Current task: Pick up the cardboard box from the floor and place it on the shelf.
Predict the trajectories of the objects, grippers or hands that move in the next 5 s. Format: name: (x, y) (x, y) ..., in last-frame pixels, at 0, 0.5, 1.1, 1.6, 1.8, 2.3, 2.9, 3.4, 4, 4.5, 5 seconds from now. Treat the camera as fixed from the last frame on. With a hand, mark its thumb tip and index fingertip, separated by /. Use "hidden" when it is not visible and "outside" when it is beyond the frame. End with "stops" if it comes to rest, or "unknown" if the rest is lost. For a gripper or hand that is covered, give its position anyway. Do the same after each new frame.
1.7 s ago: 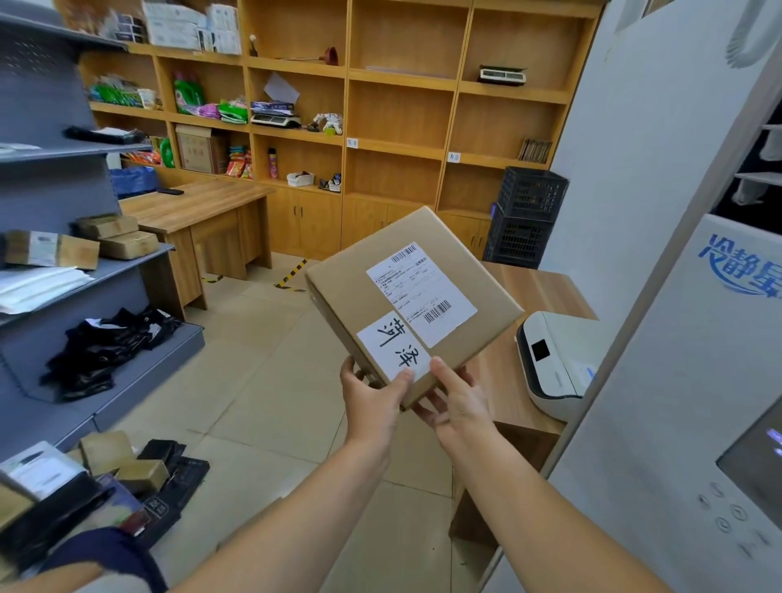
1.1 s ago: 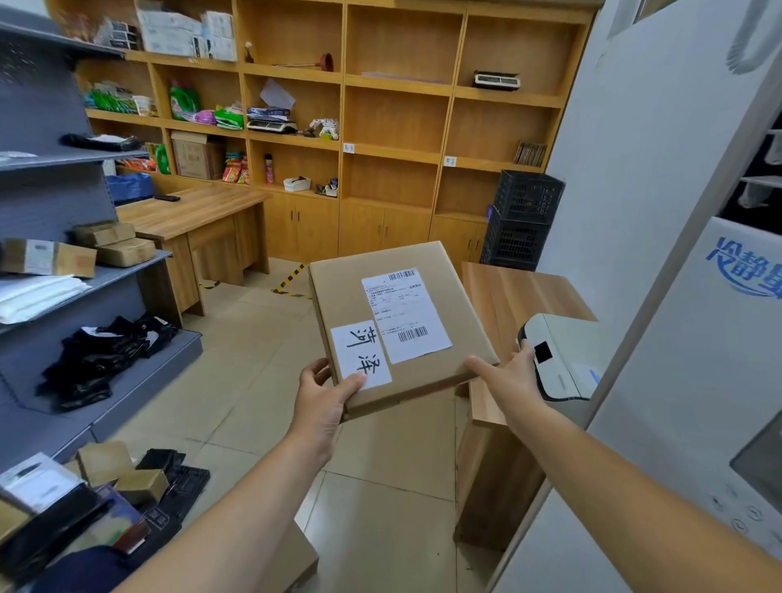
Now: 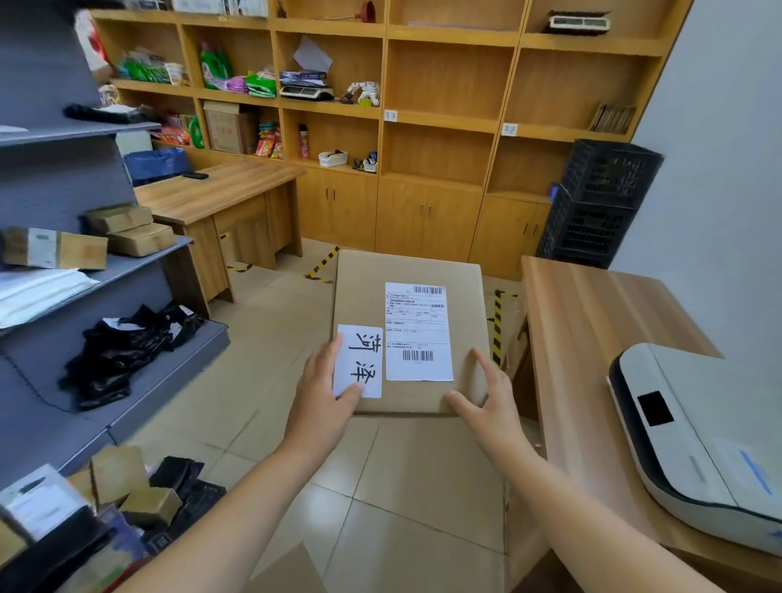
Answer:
cardboard box labeled 菏泽: (409, 333) (429, 245) (429, 191) (456, 176) (465, 166) (465, 158) (472, 142) (486, 137) (438, 131) (411, 125) (405, 117)
left hand: (357, 381)/(340, 331) (399, 272)/(394, 249) (408, 213)/(404, 194) (437, 193)/(436, 178) (448, 181)/(446, 167) (451, 173)/(449, 160) (456, 156)/(457, 143) (471, 151)/(471, 139) (428, 143)/(420, 129) (401, 137)/(397, 124) (396, 127)/(391, 114)
right hand: (449, 394)/(472, 346) (454, 279)/(467, 254) (447, 213)/(458, 195) (469, 196)/(479, 184) (478, 184)/(486, 172) (476, 175)/(483, 165) (480, 158)/(487, 148) (494, 151)/(501, 142) (446, 144)/(451, 136) (419, 139)/(424, 131) (410, 132)/(417, 123)

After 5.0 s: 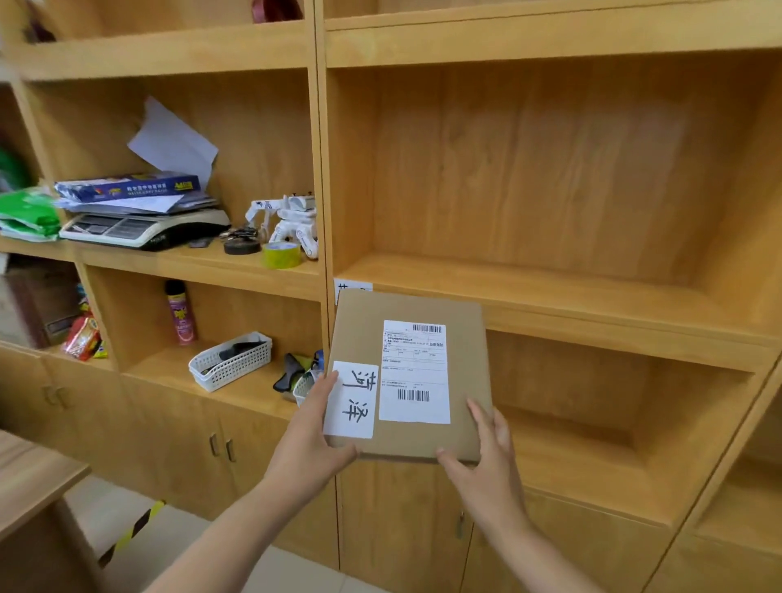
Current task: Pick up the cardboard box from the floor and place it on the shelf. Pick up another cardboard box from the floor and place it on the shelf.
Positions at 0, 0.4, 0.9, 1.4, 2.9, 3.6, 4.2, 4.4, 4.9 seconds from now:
cardboard box labeled 菏泽: (409, 375) (400, 301) (389, 249) (373, 245) (372, 245) hidden hidden hidden hidden
left hand: (360, 445)/(334, 368) (363, 365)/(338, 301) (357, 294)/(341, 250) (341, 256)/(344, 241) (403, 299)/(418, 278) (666, 454)/(711, 425) unknown
right hand: (438, 451)/(467, 397) (417, 372)/(447, 323) (403, 298)/(426, 266) (392, 256)/(413, 245) (455, 306)/(480, 272) outside unknown

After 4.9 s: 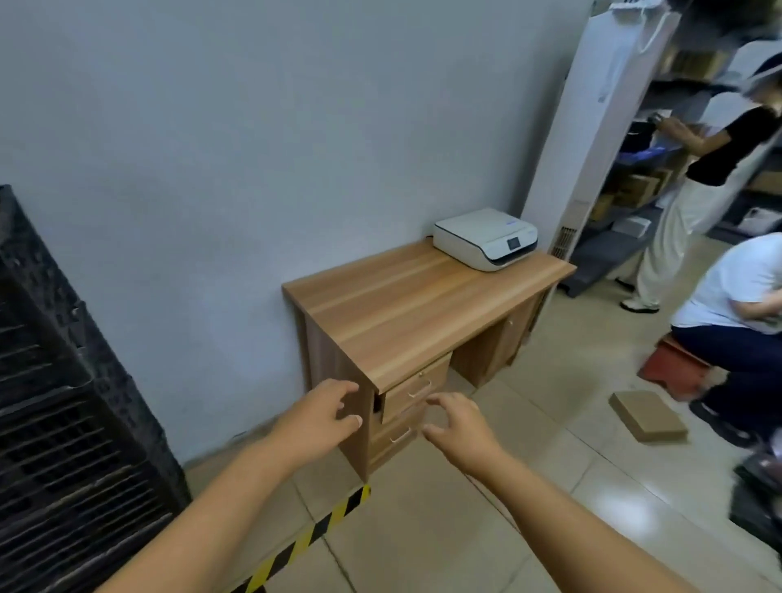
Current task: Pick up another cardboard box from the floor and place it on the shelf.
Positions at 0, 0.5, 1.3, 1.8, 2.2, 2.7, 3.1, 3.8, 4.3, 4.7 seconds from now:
left hand: (362, 410)/(361, 378) (507, 378)/(504, 358) (617, 323)/(613, 316) (664, 315)/(664, 311) (721, 326)/(712, 320) (712, 317)/(696, 312) (696, 303)/(683, 299) (670, 344)/(656, 342) (640, 398)/(625, 395) (634, 409)/(626, 408)
right hand: (423, 423)/(425, 396) (556, 393)/(557, 377) (661, 341)/(663, 332) (703, 325)/(707, 321) (781, 339)/(780, 336) (772, 331)/(767, 328) (750, 316)/(746, 314) (706, 354)/(700, 353) (672, 400)/(670, 399) (661, 409)/(660, 408)

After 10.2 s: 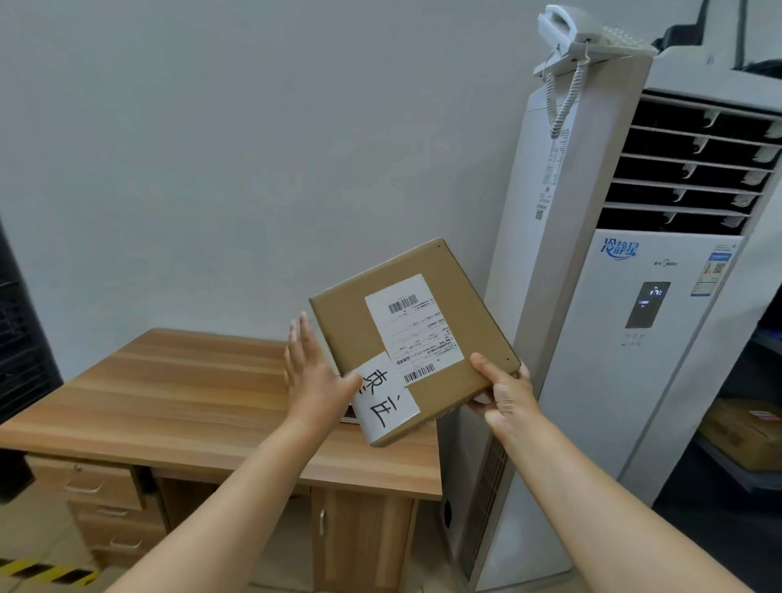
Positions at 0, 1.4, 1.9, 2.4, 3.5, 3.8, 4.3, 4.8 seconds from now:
cardboard box labeled 枣庄: (412, 341) (413, 376) (403, 362) (297, 360) outside outside outside outside
left hand: (360, 373)/(300, 310) (371, 361)/(351, 317) (357, 365)/(332, 345) (256, 380)/(218, 358) outside outside outside outside
right hand: (467, 358)/(501, 353) (464, 346)/(527, 294) (446, 387)/(471, 352) (338, 374)/(356, 346) (44, 330)/(49, 292) outside outside outside

